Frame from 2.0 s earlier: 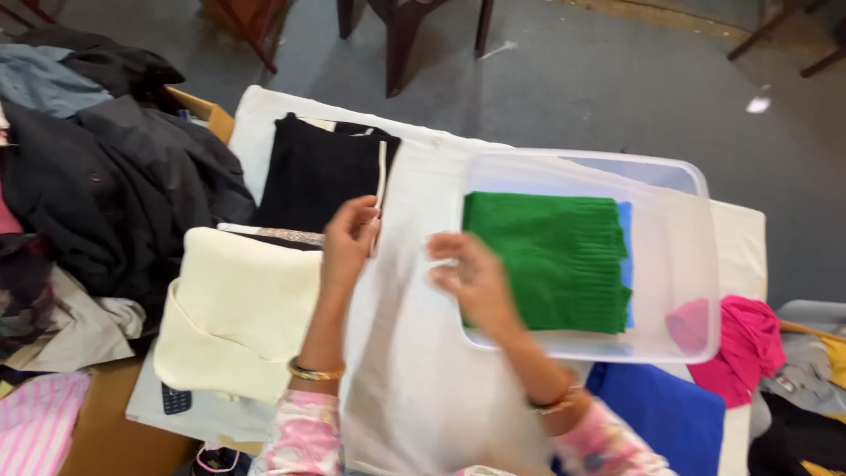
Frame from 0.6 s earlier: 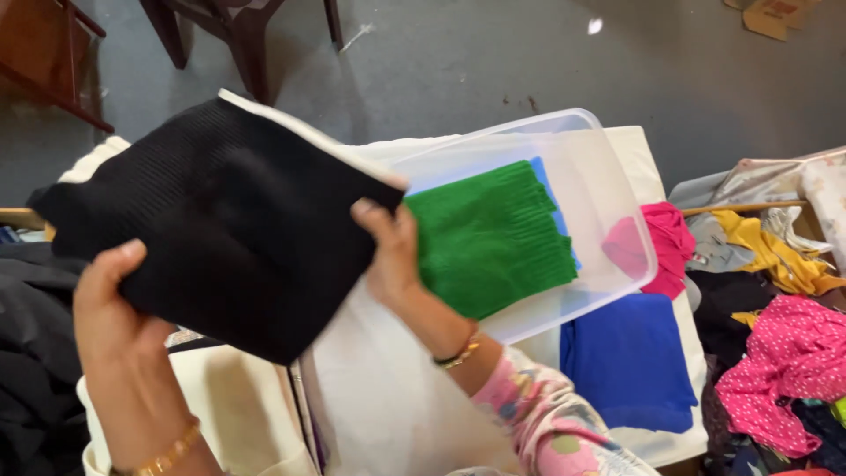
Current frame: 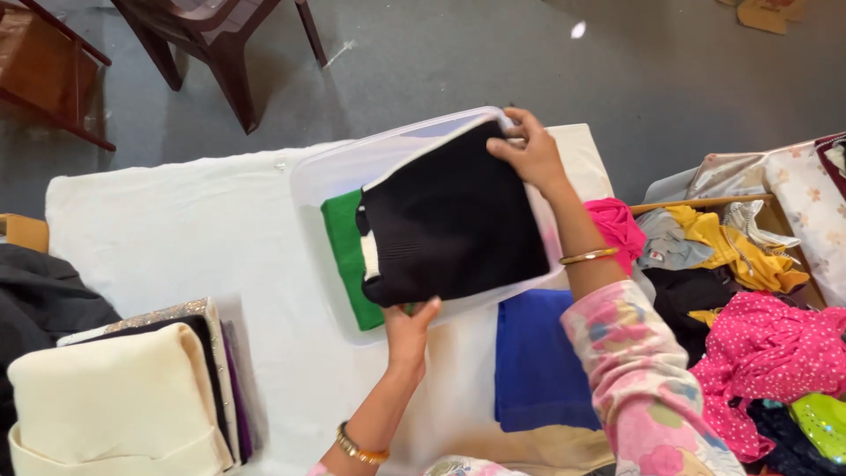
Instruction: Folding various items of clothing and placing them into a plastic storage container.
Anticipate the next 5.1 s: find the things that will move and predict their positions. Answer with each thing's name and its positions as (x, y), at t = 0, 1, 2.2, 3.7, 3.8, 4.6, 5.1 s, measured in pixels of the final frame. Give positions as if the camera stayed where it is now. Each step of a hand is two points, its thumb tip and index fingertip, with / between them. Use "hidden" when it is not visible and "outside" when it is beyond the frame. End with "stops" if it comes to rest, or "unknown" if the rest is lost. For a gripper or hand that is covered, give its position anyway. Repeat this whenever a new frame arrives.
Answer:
black sweater with white trim: (452, 218) (454, 218) (479, 220) stops
folded royal blue garment: (545, 360) (545, 360) (674, 334) (392, 239) (391, 238) (393, 249) (393, 249)
cream sweater bundled with black garment: (116, 403) (116, 403) (116, 403) (116, 403) (116, 403) (116, 403) (123, 431)
left hand: (437, 301)/(404, 276) (396, 234)/(382, 201) (624, 411)/(585, 340) (435, 285)/(436, 201) (436, 284)/(436, 202) (131, 469)/(106, 475) (155, 429)/(125, 420)
right hand: (493, 142)/(498, 115) (541, 222)/(542, 189) (747, 372)/(736, 326) (459, 299)/(439, 235) (459, 299)/(439, 235) (280, 405)/(266, 372) (199, 342)/(221, 299)

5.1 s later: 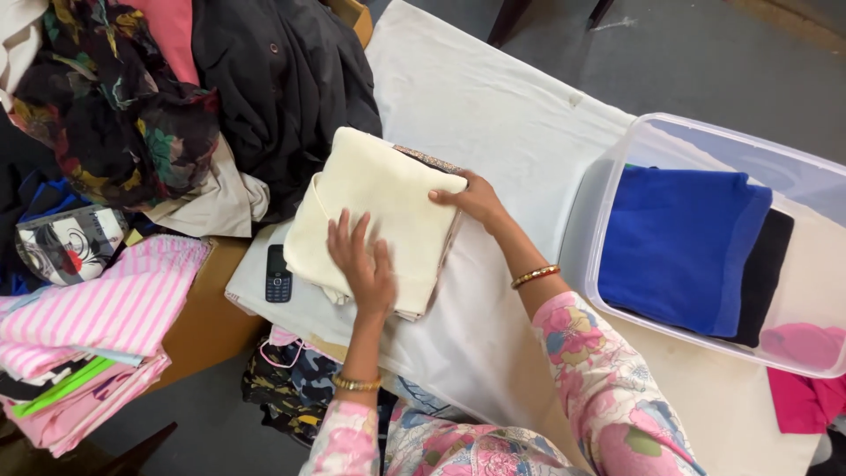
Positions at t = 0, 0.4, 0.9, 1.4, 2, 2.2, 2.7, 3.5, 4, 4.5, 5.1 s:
cream sweater bundled with black garment: (374, 222) (354, 222) (359, 220) (568, 221) (800, 259) (757, 256) (741, 260) (707, 263) (759, 276) stops
white sweater with sequin bear: (430, 159) (430, 159) (430, 159) (430, 159) (430, 159) (430, 159) (430, 159) (430, 159) (430, 159) (382, 225) (371, 230)
black and purple folded garments: (447, 257) (447, 257) (447, 257) (447, 257) (447, 257) (447, 257) (447, 257) (447, 257) (447, 257) (427, 281) (408, 304)
left hand: (381, 238)/(361, 214) (360, 240)/(340, 219) (359, 236)/(330, 214) (614, 284)/(616, 213) (829, 275)/(840, 237) (791, 263)/(791, 235) (762, 321)/(776, 282) (722, 260)/(752, 216) (591, 254)/(604, 233) (328, 202)/(304, 194) (325, 239)/(318, 232)
right hand: (432, 196)/(452, 175) (420, 196)/(402, 192) (385, 246)/(377, 240) (553, 241)/(532, 223) (815, 264)/(788, 221) (795, 266)/(768, 226) (803, 342)/(845, 335) (676, 321)/(720, 255) (727, 297)/(759, 271) (425, 268)/(444, 251) (404, 272)/(428, 238)

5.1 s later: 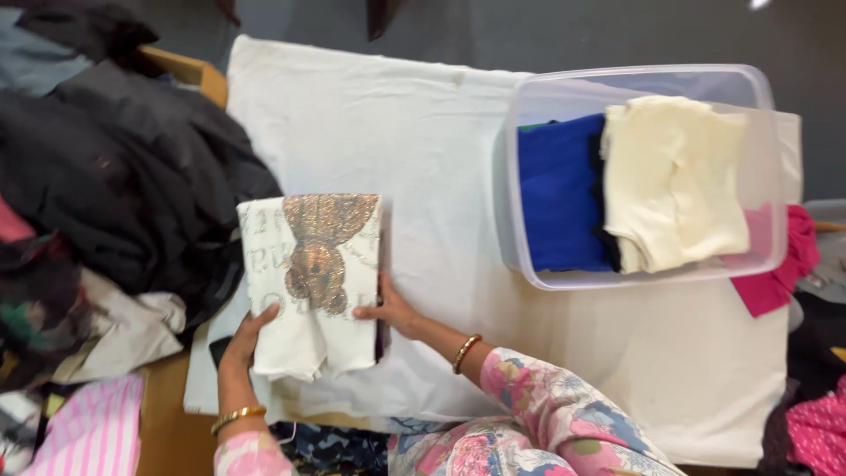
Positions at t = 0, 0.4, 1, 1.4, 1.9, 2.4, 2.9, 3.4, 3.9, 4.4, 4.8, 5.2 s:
white sweater with sequin bear: (315, 280) (351, 274) (623, 143) (600, 159) (611, 162) (578, 143) (388, 260) (411, 274) (400, 280) (398, 289) (414, 277) (422, 275)
black and purple folded garments: (382, 331) hidden hidden hidden hidden hidden (529, 273) (552, 279) (551, 253) stops
left hand: (275, 307)/(272, 299) (298, 323)/(299, 298) (561, 194)/(534, 161) (544, 211)/(499, 158) (562, 212)/(515, 156) (505, 216)/(456, 126) (355, 318)/(312, 271) (434, 282)/(427, 254) (427, 269)/(411, 266) (384, 281)/(397, 275) (409, 284)/(406, 267) (444, 293)/(415, 256)
right hand: (355, 310)/(371, 264) (423, 306)/(426, 244) (687, 185)/(669, 150) (652, 196)/(643, 169) (661, 199)/(647, 171) (637, 212)/(634, 157) (444, 295)/(448, 244) (446, 288)/(456, 248) (446, 312)/(438, 282) (459, 266)/(442, 251) (455, 249)/(424, 258) (455, 258)/(416, 267)

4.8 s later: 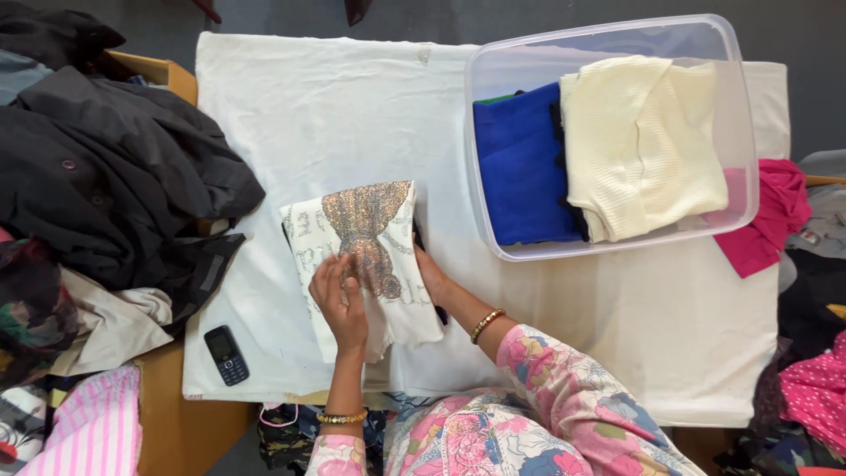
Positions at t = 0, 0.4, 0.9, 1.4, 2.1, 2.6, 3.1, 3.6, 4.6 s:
white sweater with sequin bear: (360, 268) (363, 267) (282, 304) (320, 299) (570, 206) (592, 163) (582, 164) (582, 150) (582, 150)
black and purple folded garments: (422, 245) (422, 245) (422, 245) (422, 245) (422, 245) (422, 245) (422, 245) (422, 245) (354, 258)
left hand: (350, 275)/(350, 259) (381, 283)/(352, 248) (269, 337)/(284, 294) (282, 343)/(308, 298) (443, 234)/(439, 168) (489, 198)/(479, 122) (552, 197)/(538, 146) (453, 233)/(451, 207) (398, 270)/(374, 257)
right hand: (406, 236)/(377, 247) (402, 245)/(366, 258) (302, 392)/(278, 320) (392, 306)/(400, 265) (655, 215)/(648, 176) (646, 165)/(661, 114) (558, 199)/(580, 134) (552, 221)/(555, 200) (412, 328)/(410, 285)

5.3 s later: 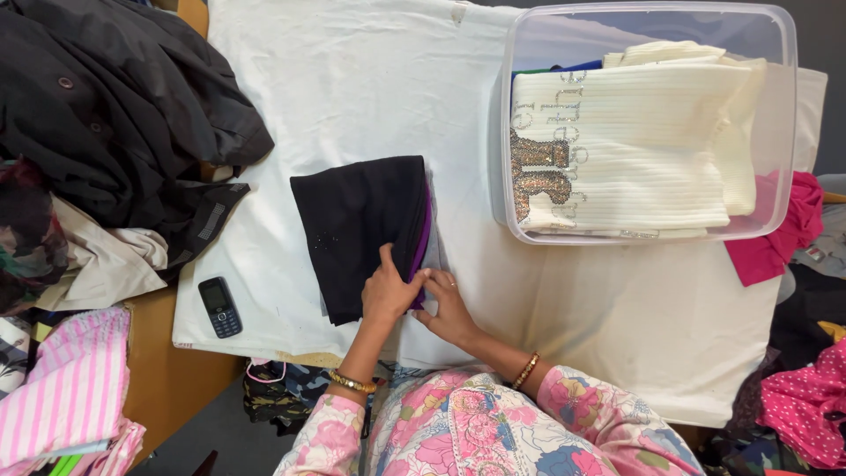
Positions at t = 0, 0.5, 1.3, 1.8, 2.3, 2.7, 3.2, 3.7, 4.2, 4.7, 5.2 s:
black and purple folded garments: (364, 235) (370, 229) (403, 266) (654, 142) (623, 143) (621, 147) (595, 161) (623, 150) (590, 141) (599, 150) (594, 159)
left hand: (427, 270)/(387, 244) (393, 257)/(385, 240) (372, 275)/(376, 227) (635, 70)/(603, 86) (517, 139)/(493, 116) (534, 139)/(522, 122) (516, 168)/(487, 132) (579, 139)/(594, 95) (575, 146)/(581, 96) (585, 147)/(583, 90) (343, 318)/(325, 318)
right hand: (415, 315)/(418, 276) (381, 327)/(423, 255) (481, 317)/(456, 255) (676, 182)/(702, 119) (661, 188)/(703, 128) (667, 194)/(692, 138) (648, 217)/(667, 165) (593, 164)/(640, 102) (570, 155)/(612, 89) (587, 148)/(634, 79) (435, 277)/(435, 243)

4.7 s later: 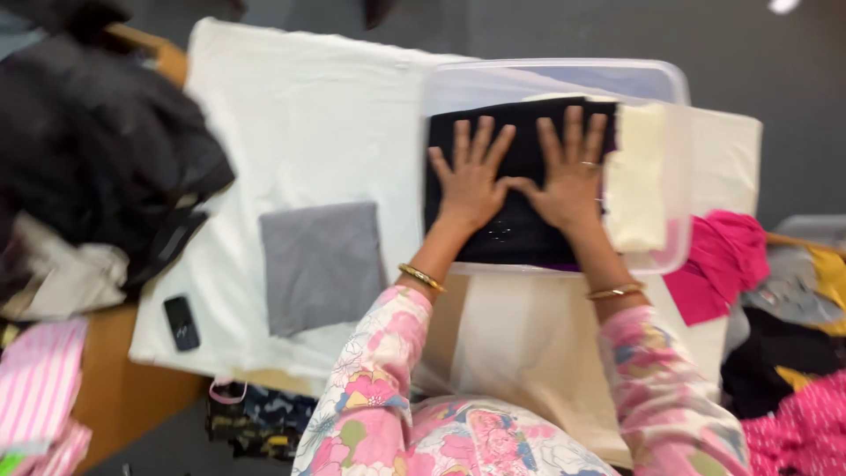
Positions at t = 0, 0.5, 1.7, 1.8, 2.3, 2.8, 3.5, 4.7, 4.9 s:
folded gray sweater: (322, 267) (322, 267) (367, 341) (398, 330) (563, 263) (519, 196) (503, 182) (496, 177) (490, 169)
left hand: (510, 181)/(503, 130) (295, 345)/(279, 345) (273, 364)/(265, 338) (318, 359)/(299, 332) (457, 225)/(451, 223) (441, 109)/(437, 89) (450, 157)/(431, 115) (595, 138)/(605, 93) (595, 150)/(600, 107)
right hand: (512, 182)/(548, 120) (379, 304)/(379, 272) (472, 378)/(473, 332) (485, 371)/(502, 332) (708, 266)/(743, 243) (617, 276)/(657, 231) (567, 166)/(611, 103) (559, 191)/(597, 137) (541, 206)/(570, 168)

